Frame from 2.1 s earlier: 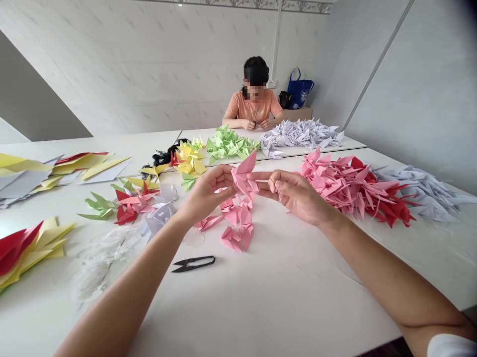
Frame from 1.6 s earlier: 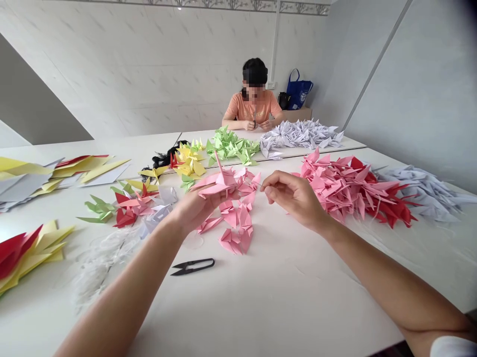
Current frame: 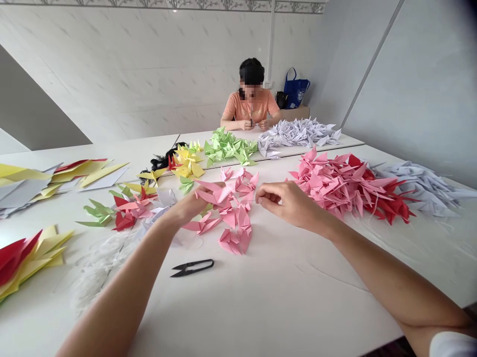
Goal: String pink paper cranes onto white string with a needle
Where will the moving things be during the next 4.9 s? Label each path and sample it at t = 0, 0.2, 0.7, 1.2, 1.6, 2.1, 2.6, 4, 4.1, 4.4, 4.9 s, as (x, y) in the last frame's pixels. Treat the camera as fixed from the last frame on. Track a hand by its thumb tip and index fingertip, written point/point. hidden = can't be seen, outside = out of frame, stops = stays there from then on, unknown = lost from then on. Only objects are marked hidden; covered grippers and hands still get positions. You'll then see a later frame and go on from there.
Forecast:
pink paper crane: (215, 194) (217, 212) (205, 227) (205, 227) (205, 227) (205, 227) (205, 227) hidden hidden hidden hidden
pink paper crane: hidden hidden (245, 188) (245, 188) (244, 188) (238, 194) (227, 180) (246, 197) (247, 198) stops
needle with white string: (256, 195) (248, 203) (251, 198) (255, 196) (254, 192) (252, 187) (252, 186) (256, 198) (256, 199) stops
left hand: (222, 202)/(215, 207) (211, 215)/(205, 216) (211, 195)/(215, 203) (214, 195)/(219, 204) (221, 197)/(224, 194) (227, 194)/(227, 197) (225, 188)/(225, 186) (227, 192)/(229, 197) (227, 194)/(230, 200) (225, 195)/(230, 203) (225, 196)/(230, 205)
right hand: (259, 201)/(260, 208) (251, 211)/(255, 218) (251, 203)/(252, 209) (256, 194)/(256, 200) (256, 192)/(255, 198) (259, 189)/(259, 198) (256, 191)/(255, 190) (253, 198)/(253, 201) (253, 200)/(254, 203) stops

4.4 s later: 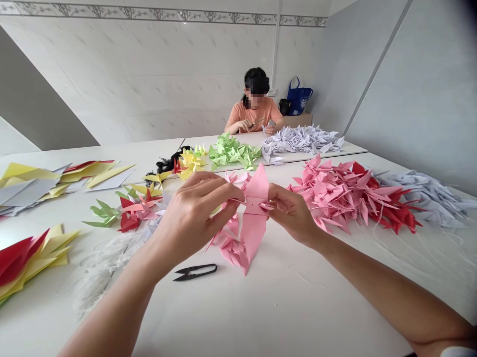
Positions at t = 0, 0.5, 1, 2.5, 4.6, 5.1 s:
pink paper crane: (255, 205) (255, 206) (254, 206) (258, 213) (285, 221) (271, 214)
needle with white string: (264, 206) (264, 207) (263, 206) (245, 208) hidden hidden
right hand: (262, 206)/(263, 209) (261, 207)/(262, 210) (260, 207)/(261, 210) (254, 219)/(260, 206) (282, 217)/(283, 216) (250, 241)/(252, 239)

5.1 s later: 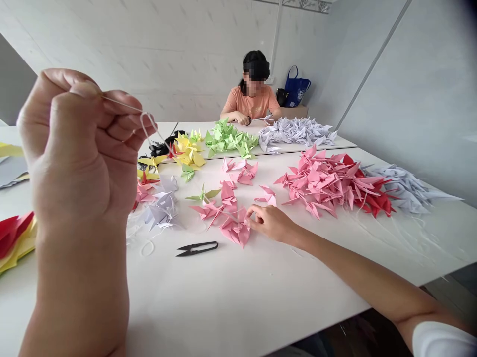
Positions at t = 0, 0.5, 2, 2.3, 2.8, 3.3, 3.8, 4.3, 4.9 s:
pink paper crane: (240, 228) (260, 236) (272, 177) (282, 175) (277, 174) (275, 172) (268, 171) (260, 175) (255, 179)
needle with white string: hidden hidden (251, 180) (254, 178) (250, 175) (250, 175) (260, 175) (269, 175) (278, 176)
right hand: (248, 222)/(250, 220) (257, 225)/(268, 228) (265, 172)/(268, 177) (273, 170)/(271, 180) (273, 168)/(270, 177) (272, 167)/(271, 181) (296, 159)/(283, 153) (269, 175)/(269, 177) (291, 169)/(293, 174)

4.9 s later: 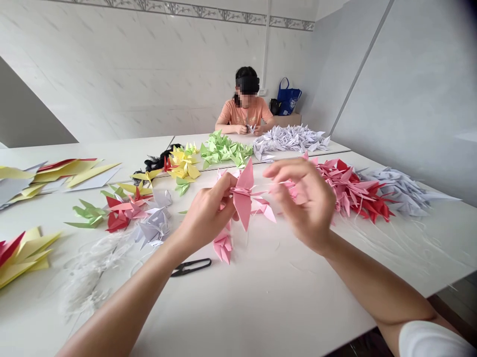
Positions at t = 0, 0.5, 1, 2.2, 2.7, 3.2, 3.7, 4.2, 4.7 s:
pink paper crane: (243, 193) (274, 216) (313, 245) (299, 262) stops
pink paper crane: (223, 245) (223, 245) (223, 245) (221, 196) (224, 198) (241, 205) (243, 206) (241, 200) (245, 190)
needle with white string: (261, 192) (320, 167) (383, 140) (253, 198) (250, 199) (259, 199) (259, 203) (235, 208) (230, 205)
left hand: (232, 204)/(239, 198) (241, 215)/(249, 210) (220, 235)/(213, 238) (234, 192)/(227, 193) (233, 194)/(230, 193) (227, 198)/(236, 194) (227, 197)/(239, 203) (225, 203)/(231, 209) (223, 197)/(229, 196)

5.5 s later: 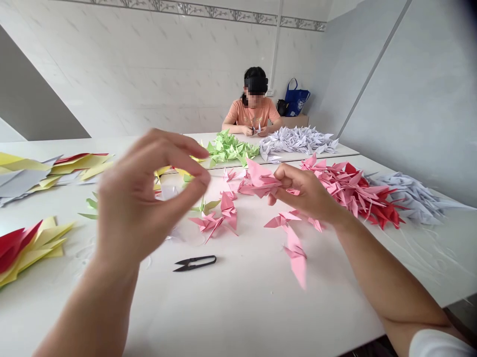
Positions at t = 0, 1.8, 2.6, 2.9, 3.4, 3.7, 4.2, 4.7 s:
pink paper crane: (261, 180) (233, 246) stops
pink paper crane: (249, 180) (249, 180) (244, 181) (246, 173) (247, 181) (250, 189) (275, 170) (275, 170)
needle with white string: (220, 178) hidden (122, 125) (159, 141) (231, 193) (231, 194) (250, 191) (251, 191)
right hand: (269, 191)/(281, 194) (264, 190)/(256, 187) (243, 177)/(243, 172) (252, 172)/(250, 173) (251, 189)/(247, 181) (259, 190)/(248, 191) (263, 182)/(267, 188) (257, 190)/(261, 193)

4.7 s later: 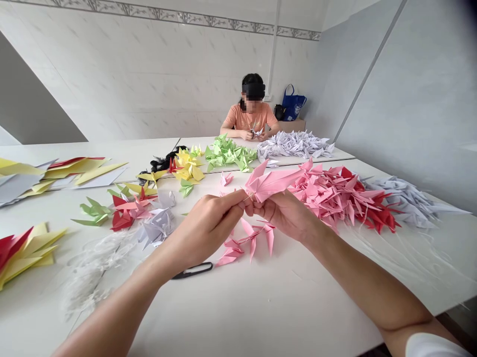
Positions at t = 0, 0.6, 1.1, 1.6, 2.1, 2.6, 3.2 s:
pink paper crane: (265, 184) (259, 196) (255, 210) (253, 223) (259, 209) (277, 195) (249, 190)
left hand: (242, 204)/(245, 220) (243, 211)/(253, 192) (247, 219)/(258, 193) (256, 237)/(272, 190) (260, 223)/(269, 180) unknown
right hand: (253, 196)/(257, 199) (258, 188)/(258, 195) (263, 201)/(257, 202) (265, 212)/(257, 216) (266, 205)/(272, 216) (287, 183)/(285, 196) (262, 192)/(267, 199)

